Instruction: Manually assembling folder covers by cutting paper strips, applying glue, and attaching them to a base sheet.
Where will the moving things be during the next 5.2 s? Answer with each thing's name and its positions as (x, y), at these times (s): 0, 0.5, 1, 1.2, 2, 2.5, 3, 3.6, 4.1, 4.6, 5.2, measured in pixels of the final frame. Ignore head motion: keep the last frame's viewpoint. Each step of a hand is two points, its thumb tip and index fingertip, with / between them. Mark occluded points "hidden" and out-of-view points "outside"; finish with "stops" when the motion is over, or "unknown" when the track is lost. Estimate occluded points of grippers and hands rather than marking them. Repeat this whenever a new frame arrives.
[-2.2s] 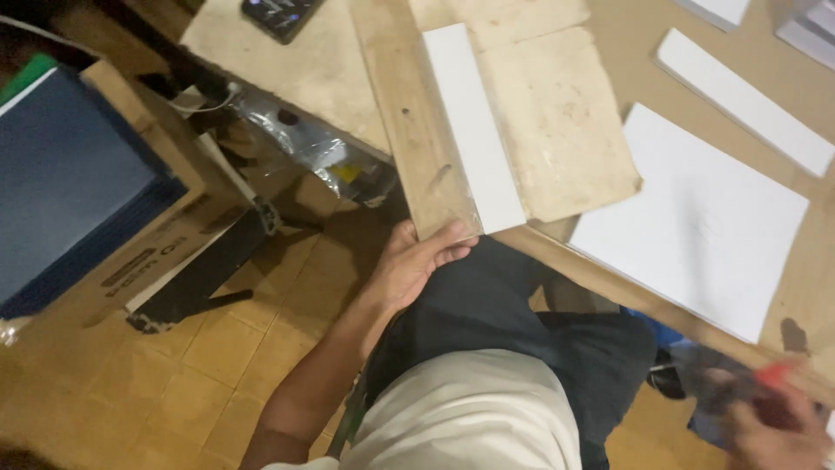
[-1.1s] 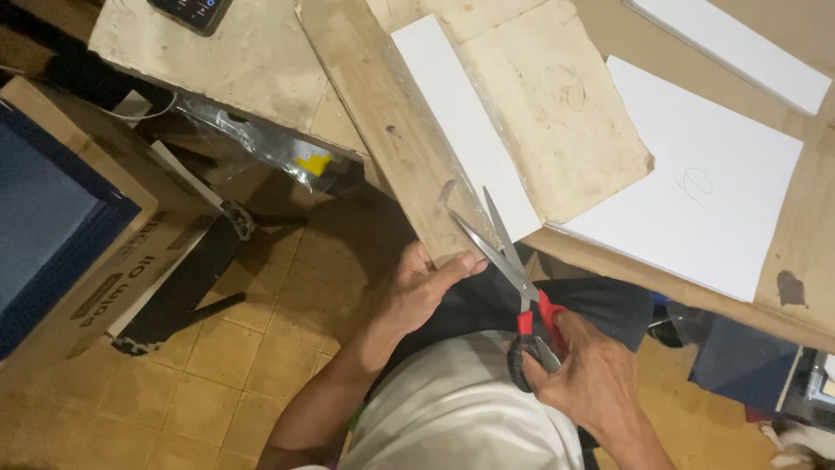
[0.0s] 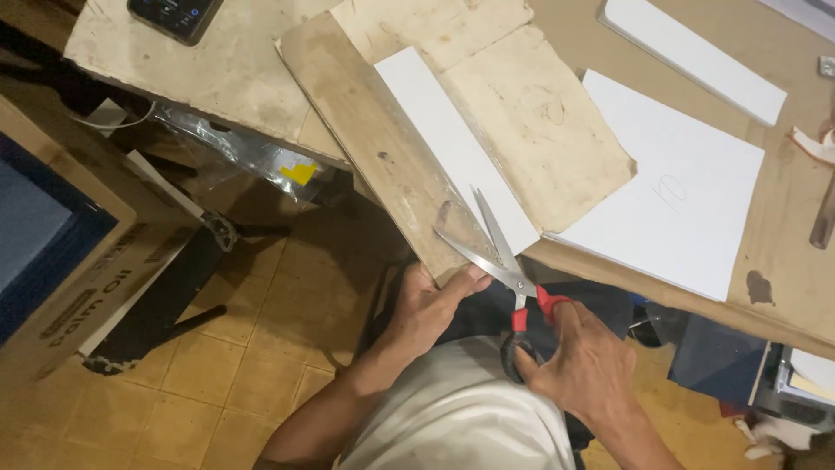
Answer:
tan folder cover with white strip: (459, 131) (456, 134) (462, 134) (457, 138) (457, 128) (457, 107) (472, 123) (470, 123) (461, 103) (492, 81) (490, 84)
red and black handled scissors: (518, 283) (526, 289) (522, 284) (520, 285) (559, 265) (511, 268) (510, 268) (513, 271) (522, 242) (564, 240) (617, 250)
left hand: (480, 266)/(466, 283) (480, 269)/(452, 306) (485, 277)/(499, 288) (481, 277)/(494, 277) (465, 258)/(470, 265) (431, 237)/(437, 223) (471, 262)/(462, 281) (471, 263)/(481, 243) (431, 233)/(416, 216) (491, 235)/(448, 164) (509, 179)/(518, 187)
right hand: (521, 346)/(554, 324) (544, 354)/(569, 348) (509, 340)/(557, 324) (533, 348)/(558, 326) (552, 311)/(594, 334) (506, 319)/(552, 329) (497, 321)/(541, 309) (527, 337)/(554, 327) (530, 297)/(566, 308) (562, 301)/(600, 314) (605, 311)/(634, 315)

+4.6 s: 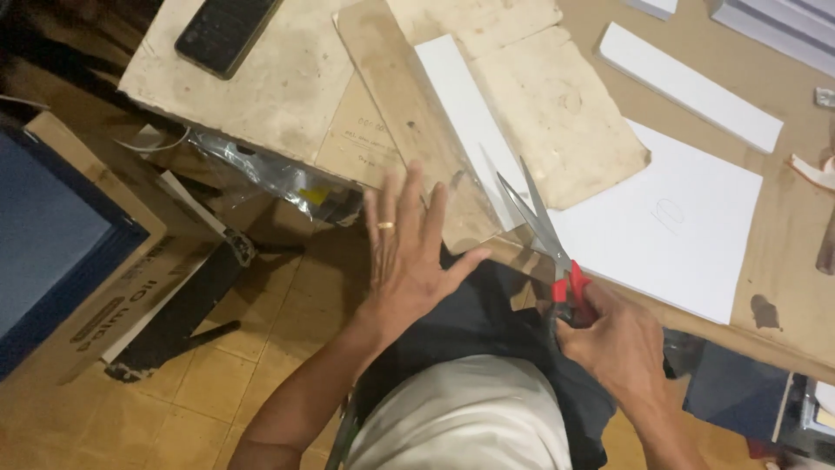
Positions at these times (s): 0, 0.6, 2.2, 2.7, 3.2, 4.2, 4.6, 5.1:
tan folder cover with white strip: (491, 111) (489, 113) (432, 105) (404, 106) (381, 102) (353, 109) stops
red and black handled scissors: (561, 258) (618, 271) hidden hidden hidden outside stops
white ribbon with orange edge: (815, 172) (815, 172) (815, 172) (815, 172) (815, 172) (815, 172) (815, 172) outside
left hand: (490, 252)/(450, 185) (507, 200)/(517, 207) (330, 202)/(342, 201) (285, 177)/(295, 184) (238, 136)/(241, 147) (315, 150)/(309, 169) (566, 265)/(583, 236) (587, 269)/(599, 232)
right hand: (560, 318)/(597, 331) (604, 330)/(633, 334) unknown

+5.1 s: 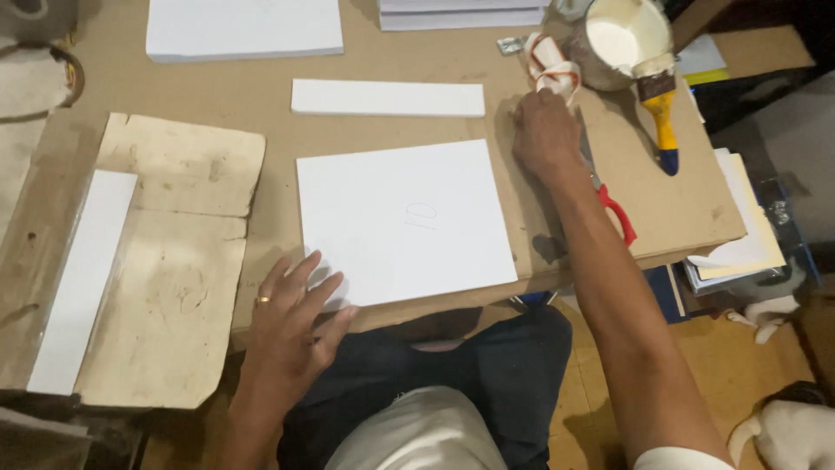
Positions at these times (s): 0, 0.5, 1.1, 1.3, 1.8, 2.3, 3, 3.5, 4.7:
red and black handled scissors: (600, 189) (600, 189) (608, 217) (624, 235) (622, 286) (620, 263) (563, 322) (638, 262) (649, 281)
white ribbon with orange edge: (552, 68) (524, 115) (507, 116) (504, 123) (502, 132) (502, 137) (501, 131) (504, 145) (504, 146)
left hand: (355, 317)/(343, 282) (517, 235)/(519, 227) (516, 252)/(519, 250) (510, 249)/(516, 249) (537, 256)/(544, 254) (537, 271)/(544, 270) (535, 262)/(534, 268) (546, 283)/(555, 275) (558, 280)/(561, 274)
right hand: (526, 123)/(524, 116) (545, 230)/(535, 228) (592, 255)/(629, 253) (597, 264)/(629, 270) (554, 318)/(573, 309) (546, 278)/(569, 281) (553, 380)/(535, 367) (549, 282)/(568, 269) (554, 293)/(576, 272)

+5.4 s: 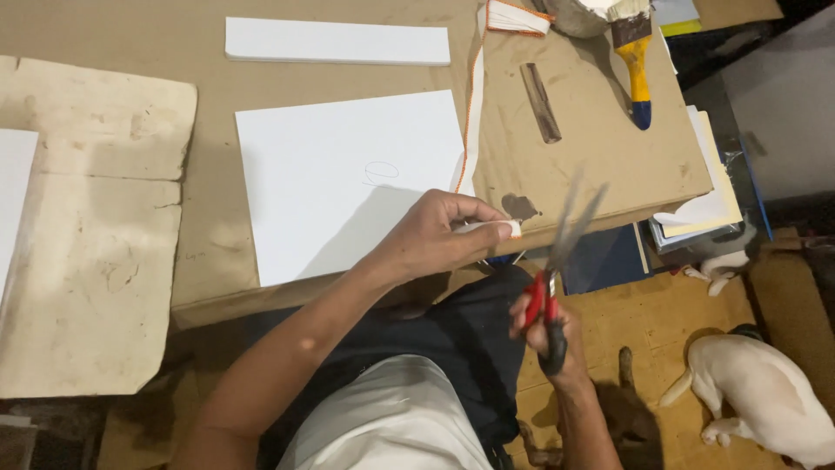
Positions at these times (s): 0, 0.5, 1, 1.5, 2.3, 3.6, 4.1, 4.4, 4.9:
red and black handled scissors: (549, 277) (508, 291) (509, 287) (513, 284) (511, 277) (560, 154) (539, 267) (504, 284) (499, 282)
left hand: (507, 231)/(512, 229) (504, 226)/(503, 235) (502, 224)/(503, 232) (508, 220)/(510, 230) (508, 214)/(508, 226) (482, 191)/(489, 190) (487, 211)/(495, 213) (493, 218)/(500, 220) (493, 227)/(501, 229)
right hand: (529, 327)/(515, 308) (491, 341)/(488, 338) (482, 338)/(492, 345) (494, 336)/(490, 337) (484, 326)/(493, 334) (563, 205)/(586, 191) (514, 310)/(507, 301) (489, 339)/(484, 326) (476, 336)/(480, 326)

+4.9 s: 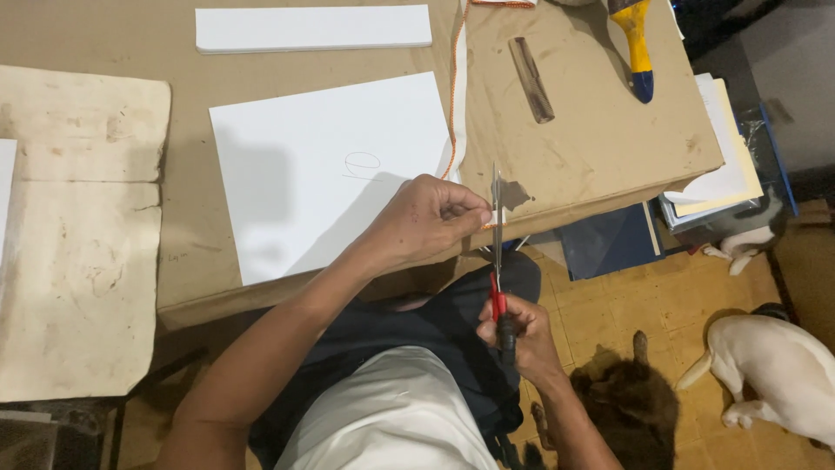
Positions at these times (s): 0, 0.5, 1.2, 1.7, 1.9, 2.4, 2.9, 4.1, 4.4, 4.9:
red and black handled scissors: (497, 272) (500, 270) (506, 264) (504, 263) (502, 263) (505, 262) (516, 248) (502, 257) stops
white ribbon with orange edge: (459, 85) (460, 82) (460, 76) (459, 75) stops
left hand: (483, 216)/(492, 217) (490, 212)/(498, 218) (500, 215)/(494, 236) (496, 207)/(496, 223) (492, 206)/(497, 221) (495, 203)/(499, 219) (484, 176)/(491, 184) (494, 205)/(503, 210) (492, 204)/(500, 211) (498, 199)/(505, 210)
right hand: (474, 327)/(480, 317) (472, 322)/(483, 319) (484, 318)/(495, 322) (479, 313)/(496, 323) (476, 313)/(494, 323) (482, 312)/(493, 322) (490, 286)/(493, 293) (479, 311)/(481, 304) (476, 306)/(480, 303) (477, 303)/(486, 306)

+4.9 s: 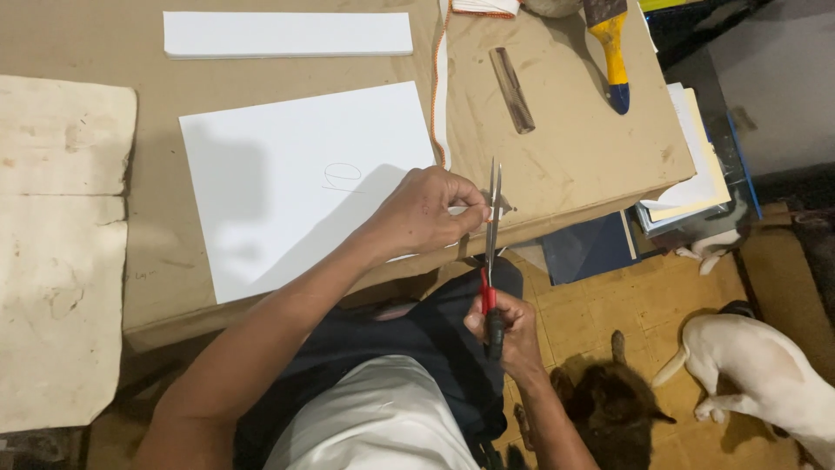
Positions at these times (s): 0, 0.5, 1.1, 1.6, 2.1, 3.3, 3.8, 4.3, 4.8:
red and black handled scissors: (489, 266) (490, 269) (493, 267) (494, 264) (489, 263) (602, 159) (611, 130) (607, 101) (607, 101)
white ribbon with orange edge: (441, 81) (441, 80) (442, 81) (442, 78) (441, 74) (462, 23) outside outside (491, 45)
paintbrush with yellow and blue handle: (611, 46) (611, 46) (611, 46) (611, 46) (611, 46) (611, 46) (611, 46) (611, 46) (644, 11)
left hand: (479, 212)/(486, 222) (485, 212)/(488, 223) (487, 217)/(490, 229) (485, 213)/(490, 224) (484, 204)/(489, 215) (411, 92)/(418, 103) (441, 30)/(451, 29) (506, 16)/(501, 26) (512, 108)/(564, 98)
right hand: (459, 314)/(468, 316) (462, 316)/(471, 321) (462, 316)/(469, 321) (464, 313)/(469, 317) (460, 311)/(471, 316) (598, 191)/(619, 188) (623, 185)/(626, 178) (623, 79)/(654, 62) (643, 63)/(641, 74)

